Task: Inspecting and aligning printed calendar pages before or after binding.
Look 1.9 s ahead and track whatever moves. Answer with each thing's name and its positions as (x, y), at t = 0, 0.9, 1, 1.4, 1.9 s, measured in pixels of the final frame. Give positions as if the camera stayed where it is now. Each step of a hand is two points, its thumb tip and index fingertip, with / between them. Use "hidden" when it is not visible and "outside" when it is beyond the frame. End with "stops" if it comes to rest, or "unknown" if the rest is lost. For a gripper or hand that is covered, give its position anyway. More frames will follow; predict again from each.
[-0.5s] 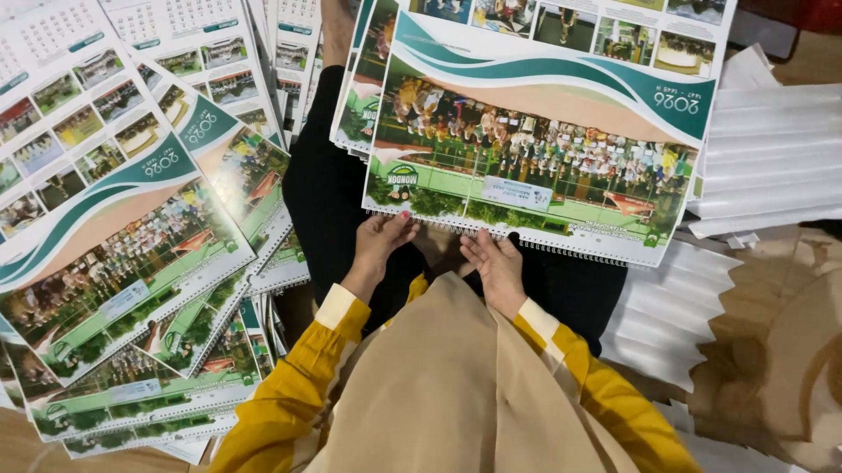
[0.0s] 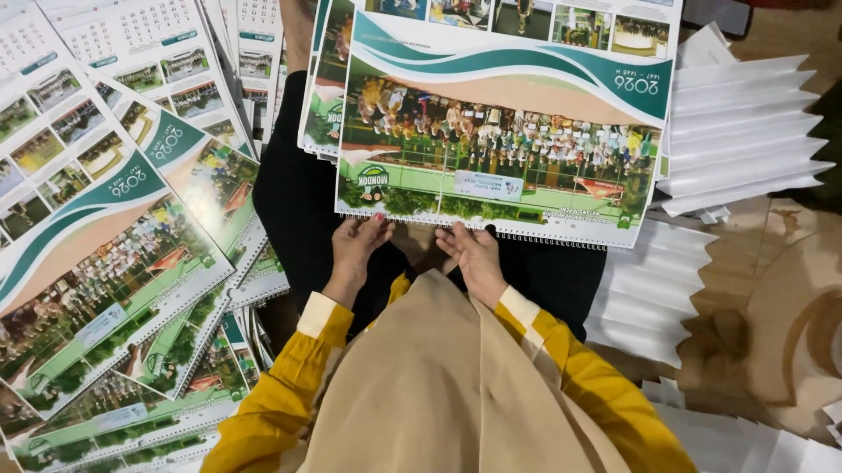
left hand: (379, 214)/(376, 222) (367, 214)/(360, 225) (362, 212)/(359, 224) (346, 206)/(348, 223) (363, 208)/(357, 213)

